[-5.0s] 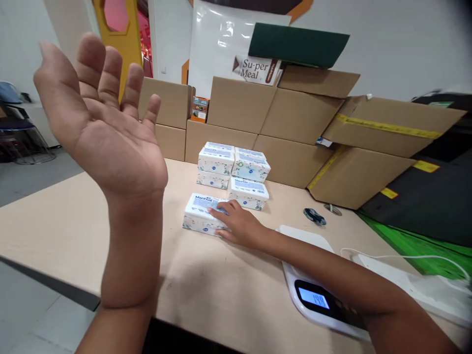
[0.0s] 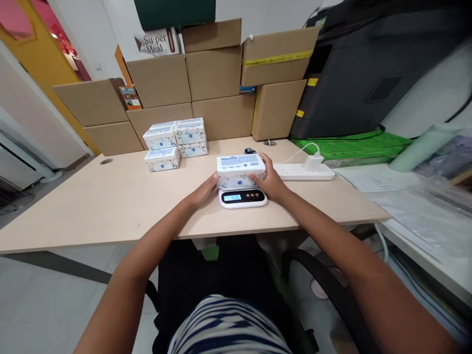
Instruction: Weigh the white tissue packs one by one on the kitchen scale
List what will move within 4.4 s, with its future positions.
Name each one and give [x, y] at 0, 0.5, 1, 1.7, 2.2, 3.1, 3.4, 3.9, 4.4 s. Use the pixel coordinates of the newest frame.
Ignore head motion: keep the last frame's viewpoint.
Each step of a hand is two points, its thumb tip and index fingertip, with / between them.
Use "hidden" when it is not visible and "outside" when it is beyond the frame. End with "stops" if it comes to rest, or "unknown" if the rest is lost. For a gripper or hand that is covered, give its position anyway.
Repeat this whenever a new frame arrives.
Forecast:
white Manhua tissue pack: [240, 171] [240, 169] [240, 169] [246, 168] [243, 169] [243, 169] [243, 169] [243, 169] [181, 139]
left hand: [225, 175]/[231, 167] [222, 181]/[222, 169] [216, 173]/[218, 168] [203, 171]/[201, 168] [198, 174]/[192, 165] [207, 175]/[207, 171] [211, 175]/[207, 167] [209, 176]/[209, 172] [175, 151]/[161, 136]
right hand: [247, 174]/[257, 151] [243, 177]/[255, 151] [254, 166]/[262, 145] [252, 176]/[263, 151] [268, 171]/[268, 151] [287, 161]/[290, 140] [295, 161]/[306, 137] [314, 149]/[322, 141] [190, 152]/[198, 123]

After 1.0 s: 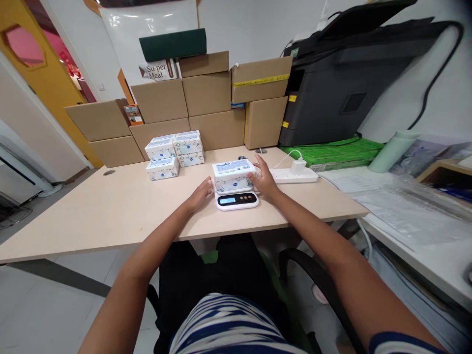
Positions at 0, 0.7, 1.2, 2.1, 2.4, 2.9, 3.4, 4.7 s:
white Manhua tissue pack: [235, 176] [240, 175] [237, 176] [237, 176] [237, 176] [237, 176] [180, 151] [157, 157]
left hand: [213, 180]/[214, 176] [201, 179]/[199, 177] [196, 182]/[191, 175] [205, 183]/[205, 179] [209, 183]/[205, 176] [207, 184]/[207, 180] [176, 162]/[163, 150] [150, 176]/[150, 174]
right hand: [245, 173]/[252, 154] [244, 181]/[254, 160] [257, 176]/[258, 159] [275, 168]/[276, 149] [281, 167]/[290, 146] [297, 156]/[304, 150] [189, 162]/[195, 137] [190, 158]/[191, 147]

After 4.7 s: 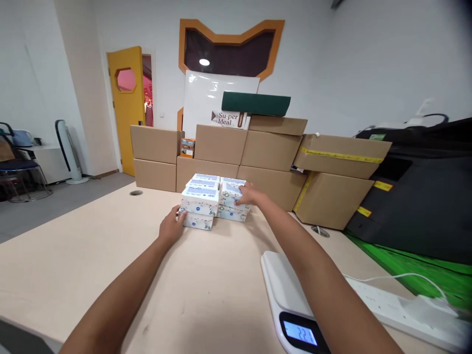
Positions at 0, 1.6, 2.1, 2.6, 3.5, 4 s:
white Manhua tissue pack: [233, 193] [306, 262] [307, 269] [309, 267] [314, 271] [310, 265]
left hand: [183, 212]/[182, 208] [267, 245]/[290, 242] [273, 246]/[294, 247] stops
right hand: [234, 206]/[237, 192] [361, 256]/[319, 237] [366, 265]/[334, 250] [369, 268]/[348, 284] unknown

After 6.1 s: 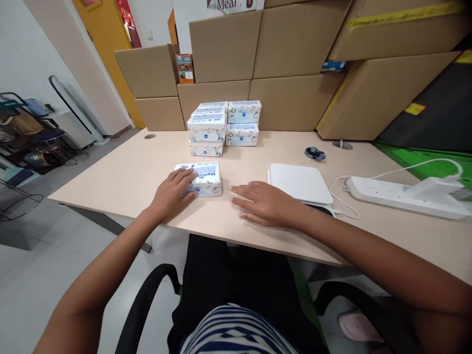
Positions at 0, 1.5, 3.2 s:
white Manhua tissue pack: [199, 179] [204, 155] [204, 155]
white Manhua tissue pack: [242, 135] [243, 145] [317, 151]
left hand: [195, 192]/[197, 174] [188, 155]/[180, 139] [272, 163]/[271, 155]
right hand: [241, 213]/[229, 204] [238, 152]/[241, 134] [375, 146]/[325, 151]

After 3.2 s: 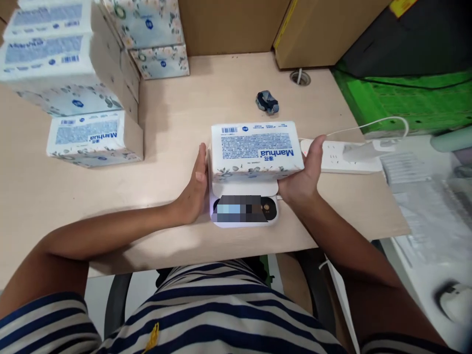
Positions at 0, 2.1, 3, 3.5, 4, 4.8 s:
white Manhua tissue pack: [256, 152] [117, 209] [90, 137] [91, 135] [86, 135] [49, 120]
white Manhua tissue pack: [147, 20] [147, 20] [147, 20] [138, 41] [157, 51] [247, 160]
right hand: [326, 131]/[268, 120] [142, 225]/[118, 173] [89, 74]/[95, 56] [135, 68]/[133, 27] [163, 81]/[155, 11] [242, 189]/[274, 105]

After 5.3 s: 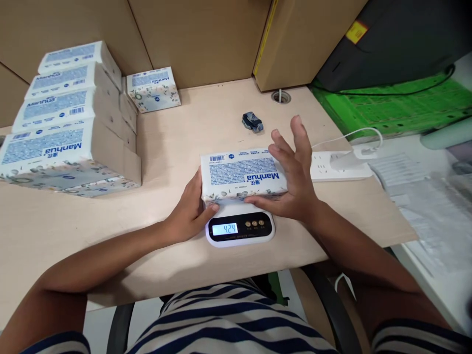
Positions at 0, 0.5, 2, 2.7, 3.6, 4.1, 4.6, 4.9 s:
white Manhua tissue pack: [243, 177] [243, 177] [243, 177] [100, 236] [98, 225] stops
white Manhua tissue pack: [153, 89] [153, 89] [153, 89] [153, 89] [153, 89] [153, 118] [161, 147] [161, 170]
left hand: [222, 208]/[218, 167] [196, 205]/[199, 167] [181, 222]/[178, 174] [114, 272]/[116, 258] [61, 250]/[38, 234] [6, 243]/outside [14, 231]/[3, 220] [49, 229]/[44, 219]
right hand: [241, 206]/[257, 139] [245, 183]/[283, 114] [319, 147]/[274, 116] [114, 242]/[113, 232] [137, 124]/[139, 121] [161, 132]/[151, 111] [179, 167]/[160, 144] [177, 193]/[159, 171]

